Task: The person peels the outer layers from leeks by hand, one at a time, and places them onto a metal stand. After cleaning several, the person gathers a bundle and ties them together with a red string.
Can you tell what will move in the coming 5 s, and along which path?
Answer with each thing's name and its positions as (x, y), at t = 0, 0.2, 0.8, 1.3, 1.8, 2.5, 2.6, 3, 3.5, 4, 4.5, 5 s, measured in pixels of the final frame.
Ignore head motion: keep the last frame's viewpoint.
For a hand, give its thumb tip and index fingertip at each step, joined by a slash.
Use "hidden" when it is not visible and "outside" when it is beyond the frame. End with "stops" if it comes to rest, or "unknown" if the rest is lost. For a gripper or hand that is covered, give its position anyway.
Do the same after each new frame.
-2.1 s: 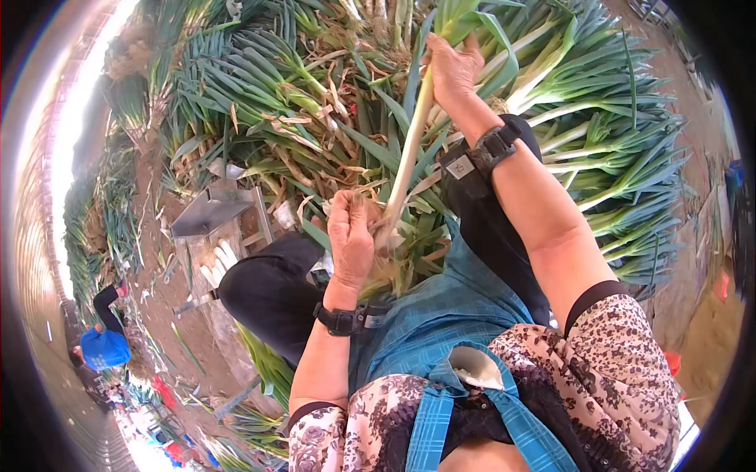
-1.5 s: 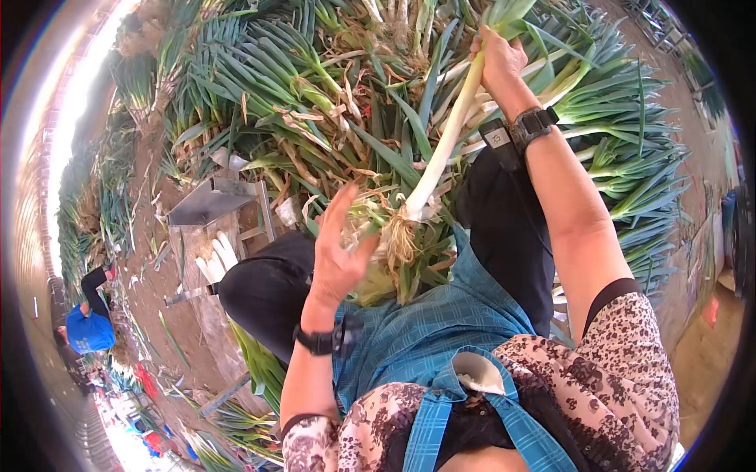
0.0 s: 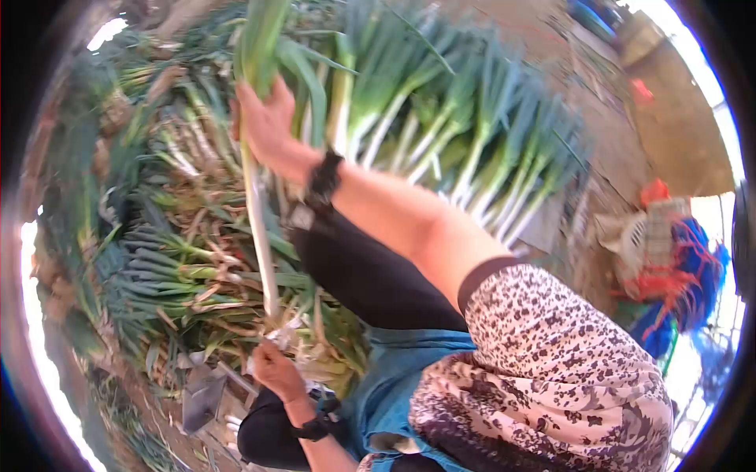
long leek with bushy roots: (249, 165) (396, 85) (337, 105) stops
slender leek: (189, 248) (189, 248) (189, 248) (189, 248) (181, 262) (229, 318) (241, 311) (238, 309) (239, 270) (223, 278) (227, 265) (228, 264)
left hand: (267, 343)/(275, 351) (288, 338)/(290, 348) (331, 340)/(318, 349) (260, 346)/(255, 348) (243, 357)/(234, 350) (201, 307)/(207, 292) (203, 304)/(209, 291) (191, 319)/(199, 310) (251, 308)/(256, 297) (161, 266)/(139, 276) (149, 299)/(153, 300) (200, 274)/(215, 266)
right hand: (245, 75)/(251, 75) outside (440, 106)/(439, 107) (219, 278)/(226, 275) (222, 279)/(225, 275) (328, 373)/(336, 364) (299, 349)/(309, 328) (247, 306)/(263, 307) (202, 267)/(210, 270) (193, 274)/(203, 277) (197, 260)/(206, 262) (192, 255)/(196, 253)

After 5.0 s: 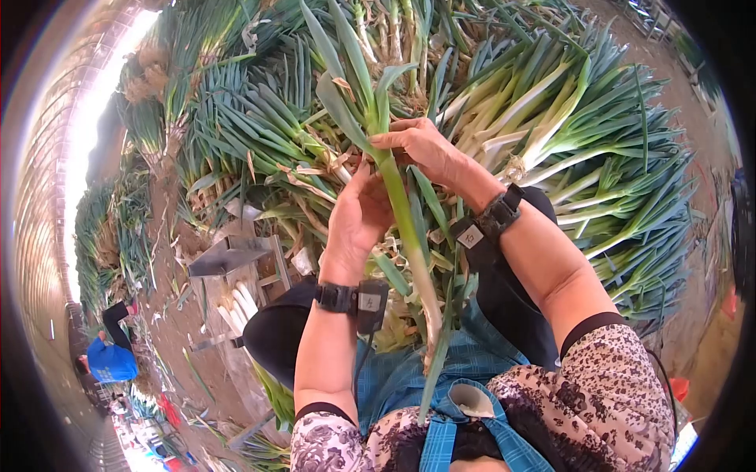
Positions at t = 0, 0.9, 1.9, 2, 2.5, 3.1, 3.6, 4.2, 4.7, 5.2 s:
slender leek: (389, 171) (398, 167) (403, 174) (403, 177) (403, 185) (400, 186) (393, 189) (390, 192) (393, 198) (397, 179)
left hand: (368, 163)/(389, 168) (397, 186)/(384, 167) (397, 191)/(404, 191) (401, 197)/(408, 195) (392, 206)/(402, 199) (398, 263)/(385, 275) (394, 217)/(388, 218) (389, 214)/(384, 212) (390, 215)/(385, 216) (377, 225)/(384, 215)
right hand: (373, 138)/(373, 138) (385, 141)/(387, 142) (393, 138)/(380, 139) (392, 143)/(377, 144) (390, 149)/(374, 148) (388, 163)/(379, 143) (375, 165)/(389, 146) (366, 173)/(392, 147) (367, 174)/(392, 151) (376, 143)/(403, 129)

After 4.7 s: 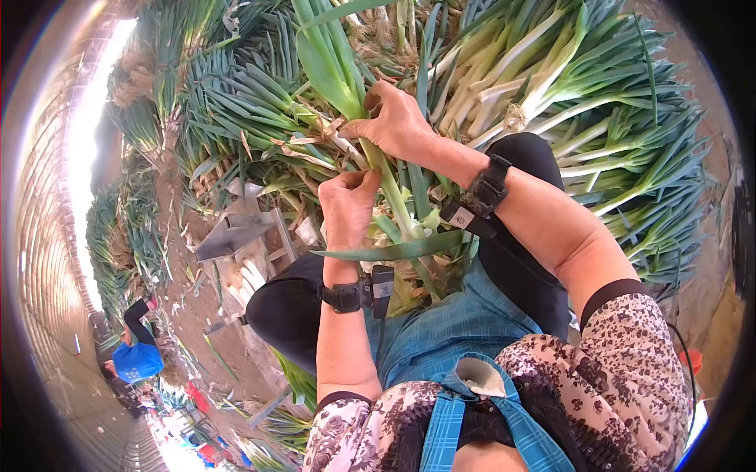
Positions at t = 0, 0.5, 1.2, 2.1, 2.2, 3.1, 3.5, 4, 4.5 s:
slender leek: (373, 153) (376, 133) (426, 110) (455, 111) (452, 118) (429, 90) (410, 86) (407, 91) (414, 98)
left hand: (375, 172)/(372, 175) (360, 184)/(368, 173) (370, 224)/(362, 216) (393, 242)/(403, 241) (426, 251)/(430, 246) (394, 215)/(378, 199) (373, 200)/(368, 198) (374, 201)/(370, 196) (315, 223)/(322, 215)
right hand: (345, 133)/(371, 106) (352, 100)/(381, 83) (420, 39)/(418, 43) (457, 35)/(448, 41) (459, 40)/(451, 45) (445, 30)/(469, 14) (422, 31)/(451, 11) (421, 33)/(447, 14) (445, 22)/(481, 7)

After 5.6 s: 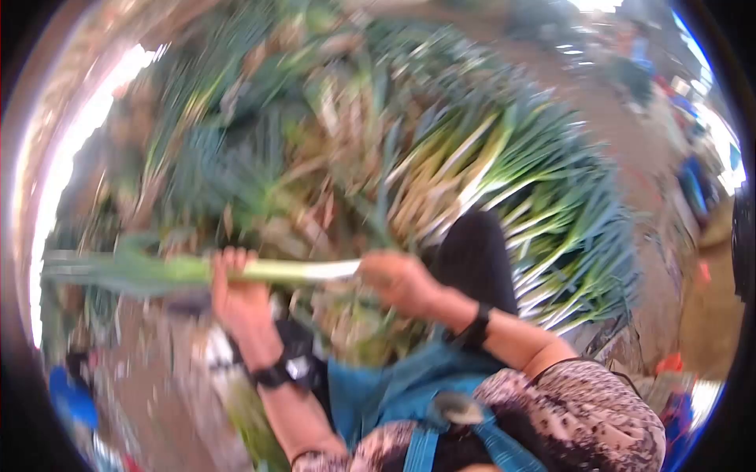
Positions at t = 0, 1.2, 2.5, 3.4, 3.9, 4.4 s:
slender leek: (254, 270) (222, 401) (233, 373) (234, 341) (239, 253) (598, 238)
left hand: (218, 258)/(221, 265) (192, 396)/(210, 407) (189, 371)/(205, 376) (192, 349)/(196, 351) (197, 222)/(181, 212) (399, 257)/(389, 244)
right hand: (370, 285)/(362, 270) (304, 359)/(297, 351) (345, 326)/(332, 307) (365, 317)/(361, 317) (356, 325)/(345, 303) (542, 267)/(535, 268)

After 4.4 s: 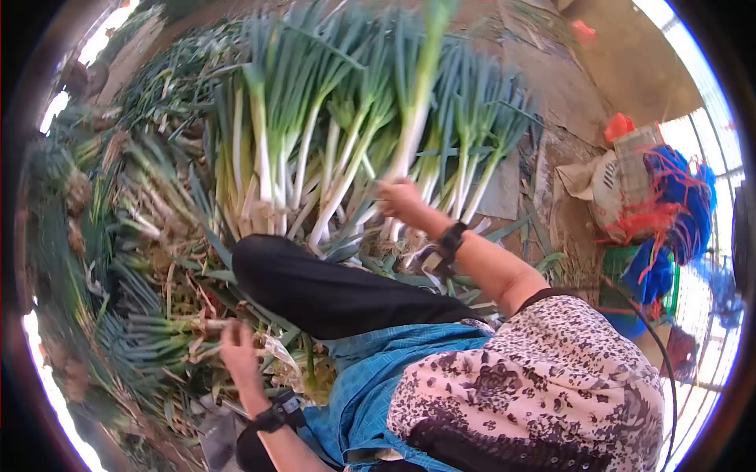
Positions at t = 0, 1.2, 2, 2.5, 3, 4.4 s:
thick leek: (177, 326) (188, 322) (229, 354) (223, 347) (200, 339) (200, 309)
left hand: (245, 324)/(234, 316) (276, 335)/(278, 336) (209, 361)/(212, 345) (177, 371)/(183, 360) (161, 371)/(165, 353) (165, 319)/(168, 309)
right hand: (383, 184)/(377, 191) (232, 335)/(233, 326) (230, 367)/(242, 348) (190, 358)/(194, 348) (178, 334)/(189, 314) (144, 320)/(155, 311)

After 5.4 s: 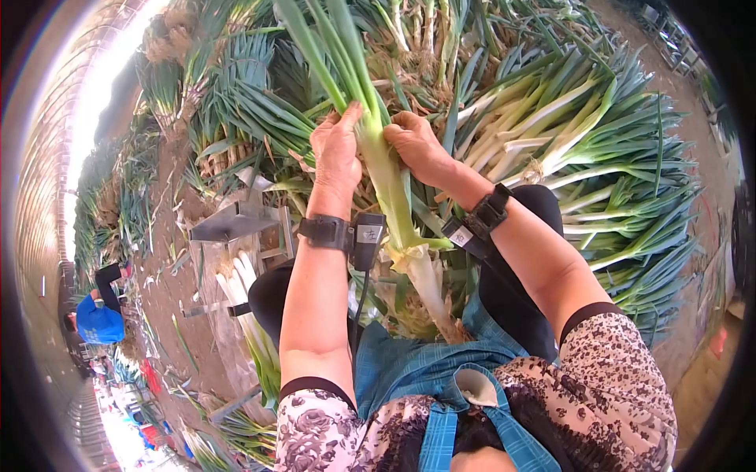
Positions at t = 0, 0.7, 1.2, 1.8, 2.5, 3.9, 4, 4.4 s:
thick leek: (380, 163) (414, 162) (440, 142) (461, 122) (475, 126) (496, 139) stops
left hand: (360, 102)/(364, 102) (419, 195)/(419, 200) (423, 182)/(438, 177) (403, 243)/(399, 236) (449, 249)/(436, 238) (451, 218)/(442, 211) (448, 211)/(447, 209) (456, 229)/(434, 217)
right hand: (386, 129)/(386, 131) (404, 134)/(409, 133) (436, 96)/(437, 95) (462, 76)/(463, 76) (482, 74)/(461, 73) (528, 72)/(531, 82) (529, 72)/(532, 83) (543, 78)/(548, 90)

